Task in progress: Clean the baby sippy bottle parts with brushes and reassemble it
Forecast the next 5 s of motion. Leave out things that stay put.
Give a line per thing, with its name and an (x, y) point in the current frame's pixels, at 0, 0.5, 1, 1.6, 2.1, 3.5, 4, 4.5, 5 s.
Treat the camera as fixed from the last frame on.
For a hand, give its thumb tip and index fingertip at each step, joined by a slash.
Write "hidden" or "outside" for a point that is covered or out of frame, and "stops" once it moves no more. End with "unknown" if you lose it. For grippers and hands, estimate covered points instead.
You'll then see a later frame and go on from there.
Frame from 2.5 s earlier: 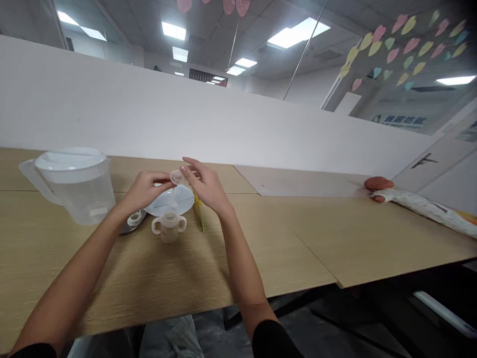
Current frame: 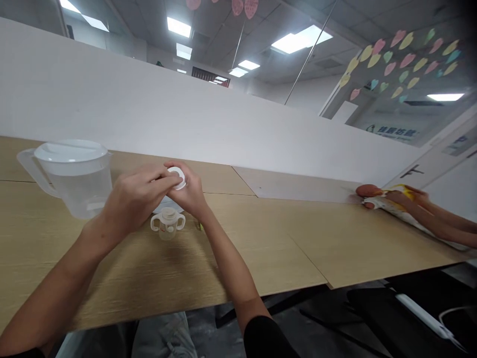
white screw collar ring: (177, 178) (181, 181) (182, 182) (167, 211) (166, 211) (168, 217) (163, 217) (165, 221) (165, 222)
clear silicone nipple: (177, 178) (176, 179) (174, 178) (168, 203) (168, 205) hidden hidden hidden hidden
left hand: (169, 182)/(182, 186) (170, 176)/(178, 174) (164, 179)/(164, 159) (173, 226)/(158, 195) (173, 225)/(161, 198) (172, 224)/(163, 199) (174, 224)/(162, 199) (144, 205)/(143, 190) (142, 208)/(141, 195)
right hand: (162, 184)/(163, 167) (163, 185)/(161, 169) (168, 183)/(172, 178) (160, 202)/(160, 203) (166, 203)/(164, 204) (165, 206)/(163, 192) (158, 209)/(167, 198) (154, 214)/(168, 202) (153, 214)/(168, 202)

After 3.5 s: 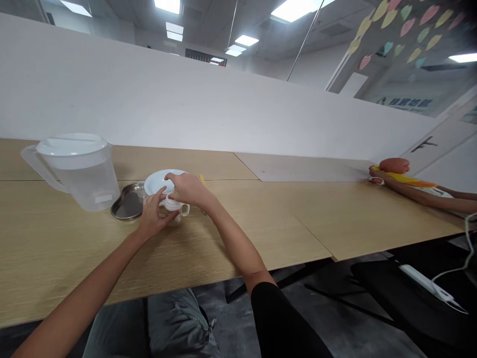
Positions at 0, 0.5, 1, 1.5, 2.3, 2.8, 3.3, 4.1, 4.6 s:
clear dome bottle cap: (139, 191) (139, 191) hidden hidden (140, 195) (138, 194) (136, 191) (164, 172) (172, 195)
left hand: (178, 211)/(166, 187) (179, 211)/(166, 187) (149, 194)/(146, 180) (147, 198)/(145, 186) (143, 199)/(142, 194) (142, 198)/(138, 192) (141, 194)/(133, 189) (178, 209)/(162, 180) (177, 209)/(166, 183)
right hand: (169, 194)/(166, 180) (162, 197)/(171, 186) (159, 202)/(171, 190) (158, 202)/(172, 189) (159, 202)/(172, 190) (159, 202)/(172, 190) (156, 201)/(173, 190) (157, 178)/(161, 160) (177, 203)/(166, 186)

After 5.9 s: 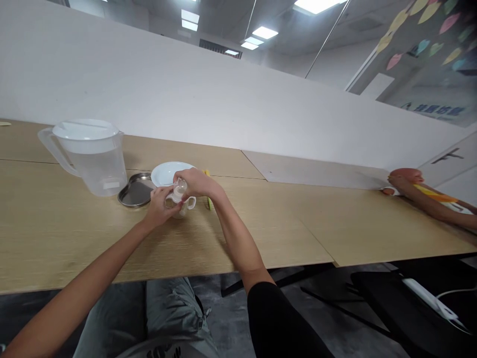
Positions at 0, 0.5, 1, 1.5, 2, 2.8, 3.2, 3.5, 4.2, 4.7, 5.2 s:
white screw collar ring: (178, 195) (177, 194) (180, 195) (182, 196) (182, 194) (183, 194) (180, 195) (180, 195) (185, 193) (188, 189) (198, 154)
clear silicone nipple: hidden hidden hidden hidden (183, 189) (183, 190) hidden hidden hidden (189, 184) (201, 150)
clear dome bottle cap: (180, 186) (178, 188) (182, 184) (184, 184) (190, 172) hidden hidden hidden hidden hidden hidden
left hand: (182, 202)/(178, 189) (182, 201)/(178, 189) (182, 202)/(179, 192) (184, 203)/(181, 191) (184, 202)/(181, 186) (184, 203)/(181, 188) (183, 203)/(180, 187) (184, 204)/(179, 188) (188, 206)/(179, 182) stops
right hand: (184, 199)/(176, 186) (185, 199)/(175, 184) (186, 197)/(175, 184) (185, 195)/(176, 182) (185, 175)/(189, 167) (173, 171)/(185, 183) (178, 198)/(179, 189) (181, 199)/(178, 190) (184, 188)/(186, 186) (196, 178)/(184, 184) (207, 148)/(203, 148)

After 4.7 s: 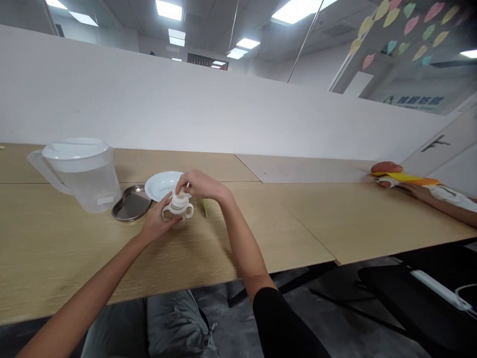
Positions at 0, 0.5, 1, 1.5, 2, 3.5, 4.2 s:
white screw collar ring: (180, 199) (186, 165) (184, 177) (172, 190) (175, 187) (158, 194) (158, 191)
clear silicone nipple: (181, 194) (189, 160) (179, 176) (173, 186) (177, 183) (164, 190) (174, 186)
left hand: (182, 216)/(173, 192) (182, 217)/(170, 190) (157, 199)/(161, 195) (163, 203)/(169, 200) (164, 204)/(171, 197) (164, 203)/(158, 187) (160, 200)/(154, 183)
right hand: (188, 188)/(176, 195) (194, 158)/(190, 159) (186, 171)/(186, 172) (171, 179)/(177, 188) (178, 176)/(183, 187) (163, 192)/(165, 191) (170, 183)/(170, 186)

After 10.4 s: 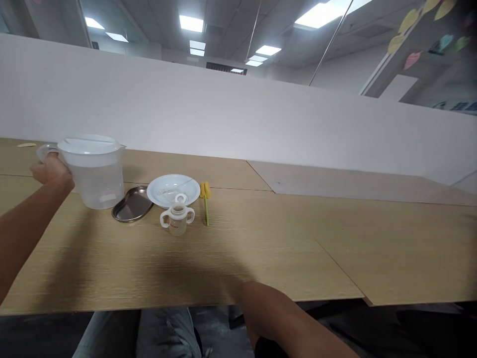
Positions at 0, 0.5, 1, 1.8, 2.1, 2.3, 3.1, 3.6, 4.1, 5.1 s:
clear silicone nipple: hidden hidden hidden hidden hidden hidden hidden hidden (170, 162) (185, 170)
yellow sponge bottle brush: (206, 201) (206, 201) (206, 201) (210, 194) (208, 193) (206, 191) (204, 188) (201, 186) (193, 179) (196, 180)

